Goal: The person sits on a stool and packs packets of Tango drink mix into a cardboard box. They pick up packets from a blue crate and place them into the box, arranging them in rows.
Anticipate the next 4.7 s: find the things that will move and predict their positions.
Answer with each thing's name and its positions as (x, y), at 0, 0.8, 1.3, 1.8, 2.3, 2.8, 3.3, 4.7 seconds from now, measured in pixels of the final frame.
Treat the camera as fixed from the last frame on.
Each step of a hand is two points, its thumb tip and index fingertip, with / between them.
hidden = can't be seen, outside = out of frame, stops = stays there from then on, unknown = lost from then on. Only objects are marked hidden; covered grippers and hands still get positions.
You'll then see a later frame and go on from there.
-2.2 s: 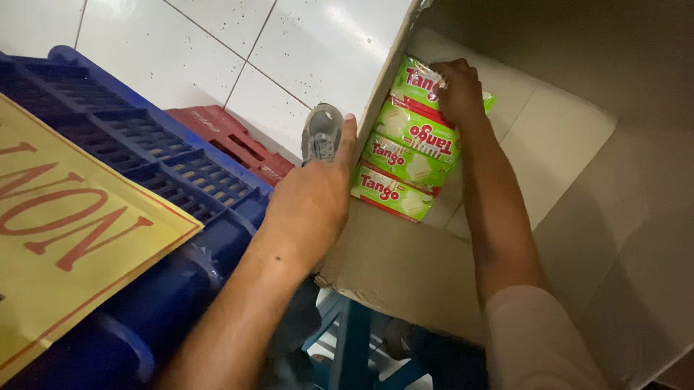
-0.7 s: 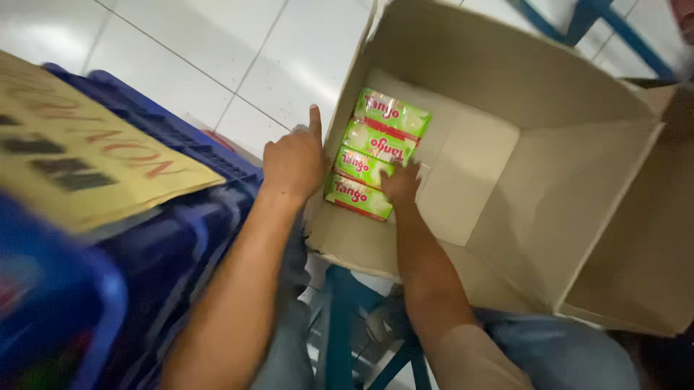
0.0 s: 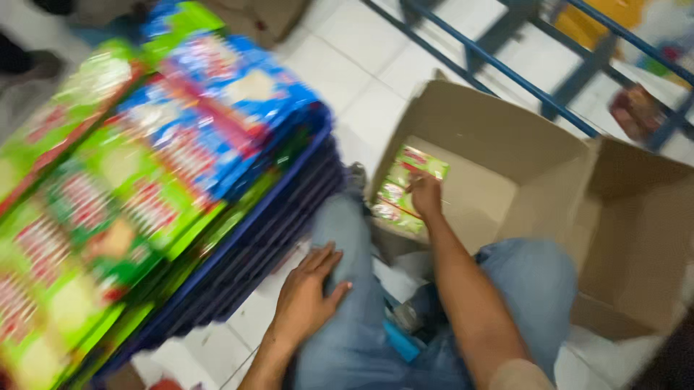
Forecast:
light green Tango packet: (24, 330) (24, 330) (7, 320) (11, 320) (11, 320) (11, 320) outside (489, 212)
left hand: (349, 284)/(341, 253) (122, 334)/(58, 288) (85, 335)/(12, 305) (124, 333)/(59, 288) (118, 319)/(69, 287) (123, 348)/(63, 308) outside (441, 178)/(450, 138)
right hand: (415, 188)/(408, 182) (114, 320)/(85, 311) (102, 311)/(100, 305) (169, 275)/(111, 260) (152, 260)/(119, 252) (161, 265)/(115, 260) (143, 278)/(97, 258) (497, 209)/(492, 204)

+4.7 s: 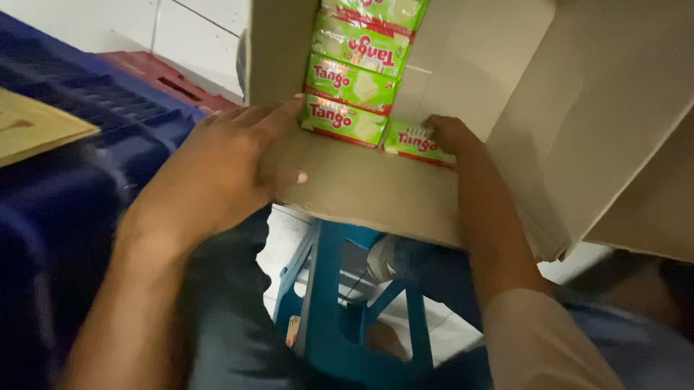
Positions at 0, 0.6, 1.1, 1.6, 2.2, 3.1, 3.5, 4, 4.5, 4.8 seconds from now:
light green Tango packet: (421, 144) (416, 133) (404, 157) (405, 172) stops
left hand: (300, 180)/(305, 98) (294, 166)/(296, 85) (304, 169)/(311, 95) (293, 163)/(296, 88) (316, 191)/(305, 174) outside outside outside outside outside
right hand: (432, 135)/(425, 127) (406, 132)/(402, 111) (396, 155)/(392, 137) (414, 120)/(410, 109) (429, 163)/(431, 150) outside outside outside outside outside

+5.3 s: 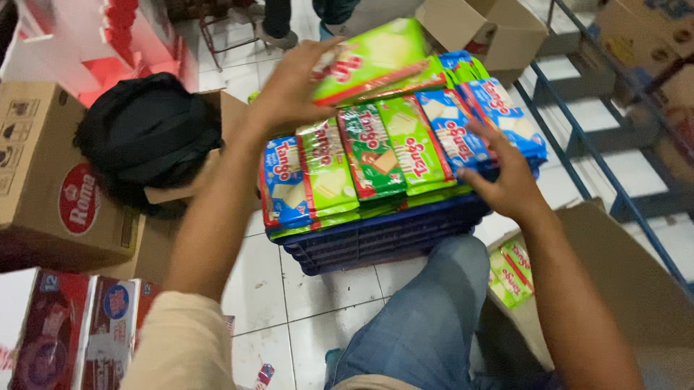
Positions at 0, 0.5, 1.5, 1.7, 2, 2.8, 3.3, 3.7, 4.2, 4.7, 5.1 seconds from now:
light green Tango packet: (367, 62) (642, 272) (541, 328) (550, 316) (567, 242) (544, 203) (503, 314) stops
light green Tango packet: (418, 79) (418, 79) (418, 79) (418, 79) (418, 79) (418, 79) (418, 79) (418, 79) (418, 79) (415, 98) (415, 88)
left hand: (344, 105)/(345, 38) (591, 270)/(679, 251) (553, 268)/(562, 248) (540, 267)/(547, 241) (544, 235)/(555, 197) (511, 210)/(520, 169) (496, 196)/(493, 169) (523, 265)/(527, 256) (398, 143)/(402, 128) (407, 117)/(400, 89) (408, 104)/(403, 72)
right hand: (459, 172)/(468, 127) (617, 317)/(664, 261) (520, 340)/(537, 327) (529, 322)/(549, 313) (543, 245)/(558, 233) (504, 206)/(518, 182) (496, 222)/(499, 219) (537, 262)/(533, 252) (426, 173)/(424, 154) (417, 174)/(412, 164) (415, 175)/(410, 165)

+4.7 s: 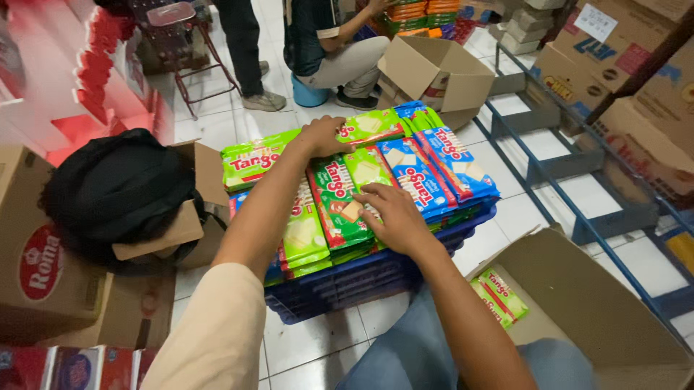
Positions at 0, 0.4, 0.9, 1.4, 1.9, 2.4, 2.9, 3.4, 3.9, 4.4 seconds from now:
light green Tango packet: (360, 129) (355, 119) (495, 143) outside (582, 305) (577, 288) (583, 286) (571, 281) (534, 325) (531, 334)
left hand: (353, 149)/(345, 120) (349, 136)/(342, 103) (457, 166)/(487, 109) (621, 303)/outside (509, 253)/(508, 227) (542, 230)/(543, 206) (550, 226)/(548, 204) (546, 227)/(543, 204) (520, 251)/(514, 232) (506, 258)/(505, 230)
right hand: (359, 212)/(355, 201) (357, 214)/(353, 202) (445, 189)/(475, 166) (645, 317)/(689, 268) (560, 316)/(576, 294) (560, 300)/(573, 276) (573, 293)/(584, 276) (562, 287)/(578, 277) (534, 335)/(550, 331) (481, 330)/(478, 325)

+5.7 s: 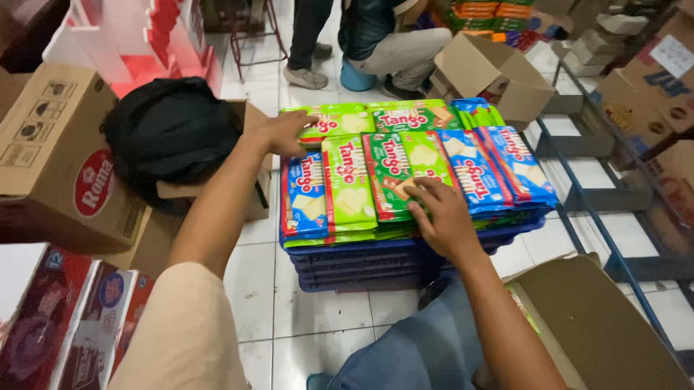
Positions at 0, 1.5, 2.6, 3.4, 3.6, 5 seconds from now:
light green Tango packet: (327, 121) (454, 171) (644, 302) (607, 265) (573, 247) outside
left hand: (303, 155)/(318, 122) (388, 188)/(431, 132) (548, 251)/(562, 199) (542, 257)/(570, 199) (516, 240)/(541, 186) outside
right hand: (411, 204)/(404, 190) (447, 221)/(470, 177) (610, 309)/(628, 283) (588, 277)/(591, 251) (563, 256)/(581, 238) (470, 355)/(475, 345)

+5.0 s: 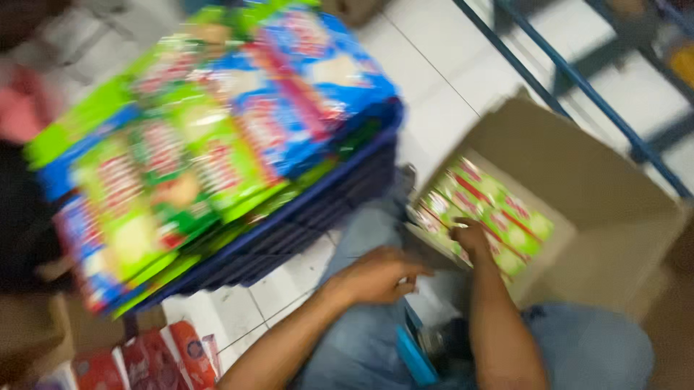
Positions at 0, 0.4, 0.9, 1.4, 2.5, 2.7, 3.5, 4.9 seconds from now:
dark green Tango packet: (179, 60) (179, 60) (183, 74) (179, 78) (99, 209) (314, 250) (578, 204) (542, 221)
left hand: (416, 289)/(429, 279) (159, 264)/(156, 244) (153, 207)/(138, 166) (166, 209)/(156, 169) (194, 185)/(156, 131) (348, 201)/(335, 154) (534, 172)/(529, 138) (475, 189)/(475, 154)
right hand: (449, 230)/(452, 219) (412, 107)/(421, 81) (209, 78)/(201, 56) (210, 94)/(208, 61) (248, 171)/(221, 130) (381, 201)/(382, 146) (519, 234)/(534, 188) (519, 234)/(528, 216)

